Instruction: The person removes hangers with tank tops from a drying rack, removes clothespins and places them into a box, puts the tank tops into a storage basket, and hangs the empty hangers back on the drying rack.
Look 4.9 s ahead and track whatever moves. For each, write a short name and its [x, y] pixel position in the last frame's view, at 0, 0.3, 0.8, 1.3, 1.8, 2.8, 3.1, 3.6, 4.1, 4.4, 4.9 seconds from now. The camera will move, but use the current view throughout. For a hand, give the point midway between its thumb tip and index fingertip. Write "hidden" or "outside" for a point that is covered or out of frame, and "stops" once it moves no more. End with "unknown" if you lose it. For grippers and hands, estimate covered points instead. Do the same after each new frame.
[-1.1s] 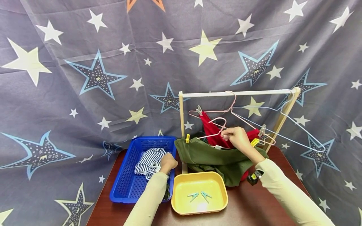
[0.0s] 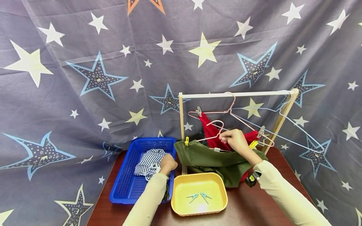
pink wire hanger: [218, 137] [217, 138] [217, 138] [217, 139] [217, 139] [215, 142] stops
yellow clothespin: [187, 141] [187, 142] [187, 143] [187, 144] [186, 145] [184, 147] [185, 147] [185, 148] [184, 150] stops
yellow clothespin: [253, 144] [252, 145] [252, 146] [253, 147] [252, 148] [250, 149] stops
left hand: [169, 163] [169, 164] [170, 164] [168, 153] [176, 142] [182, 145] stops
right hand: [217, 138] [216, 138] [216, 139] [216, 140] [215, 140] [214, 143] stops

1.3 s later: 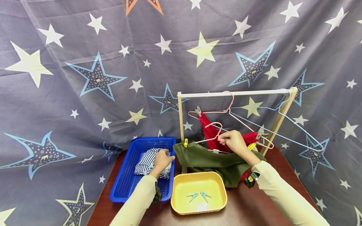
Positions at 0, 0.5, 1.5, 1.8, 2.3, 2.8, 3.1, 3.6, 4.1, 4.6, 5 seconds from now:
pink wire hanger: [216, 138] [216, 139] [214, 141] [214, 142] [214, 142] [214, 142] [213, 143] [212, 143] stops
yellow clothespin: [186, 143] [185, 144] [184, 146] [184, 146] [184, 147] [183, 150] stops
yellow clothespin: [252, 146] [251, 147] [249, 148] [250, 148] [249, 148] [249, 149] [248, 149] [248, 149] stops
left hand: [168, 153] [175, 142] [182, 144] stops
right hand: [215, 139] [214, 140] [213, 142] [213, 142] [213, 143] [213, 143] [212, 144] [212, 144] [212, 145] stops

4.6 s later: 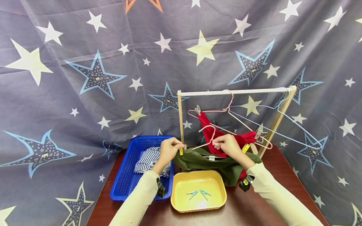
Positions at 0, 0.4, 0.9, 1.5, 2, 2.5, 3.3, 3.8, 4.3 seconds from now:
yellow clothespin: [181, 151] [183, 151] [187, 157] [192, 162] [196, 160] [198, 164] hidden hidden hidden
left hand: [179, 144] [181, 144] [186, 150] [191, 158] [194, 161] [197, 165] [202, 179] [203, 182] [202, 183]

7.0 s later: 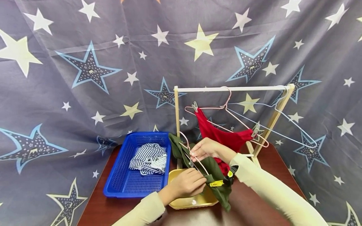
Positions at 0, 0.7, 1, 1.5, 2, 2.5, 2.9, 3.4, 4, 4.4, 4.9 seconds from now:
left hand: [201, 180] [214, 180] [215, 181] [215, 182] [214, 184] [210, 188] [212, 189] [212, 188] [211, 184] [210, 182] [208, 181]

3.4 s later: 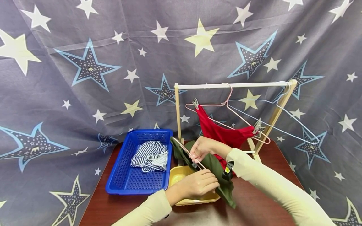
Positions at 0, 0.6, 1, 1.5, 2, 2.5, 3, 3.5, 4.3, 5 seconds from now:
pink wire hanger: [189, 154] [189, 153] [188, 154] [188, 154] [189, 153] [190, 154] [196, 149] [200, 144] [206, 137] [209, 134]
yellow clothespin: hidden hidden [216, 182] [215, 179] [214, 177] [212, 173] [205, 165] [198, 161] [194, 159] [190, 166]
left hand: [213, 185] [212, 181] [211, 179] [209, 178] [207, 177] [205, 174] [198, 164] [193, 159] [190, 160] [185, 167]
right hand: [187, 157] [187, 157] [186, 157] [186, 157] [186, 157] [189, 156] [195, 151] [200, 147] [205, 138] [207, 135]

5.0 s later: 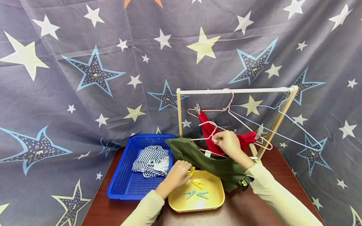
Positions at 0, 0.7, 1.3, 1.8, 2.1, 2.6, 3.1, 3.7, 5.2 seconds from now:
pink wire hanger: [210, 139] [211, 139] [210, 139] [208, 140] [208, 140] [206, 140] [207, 140] [206, 142] [205, 145]
yellow clothespin: [192, 171] [190, 177] [188, 182] [189, 183] stops
left hand: [187, 172] [183, 177] [181, 180] [182, 181] [181, 181] [181, 184] [181, 184] [188, 167] [179, 146]

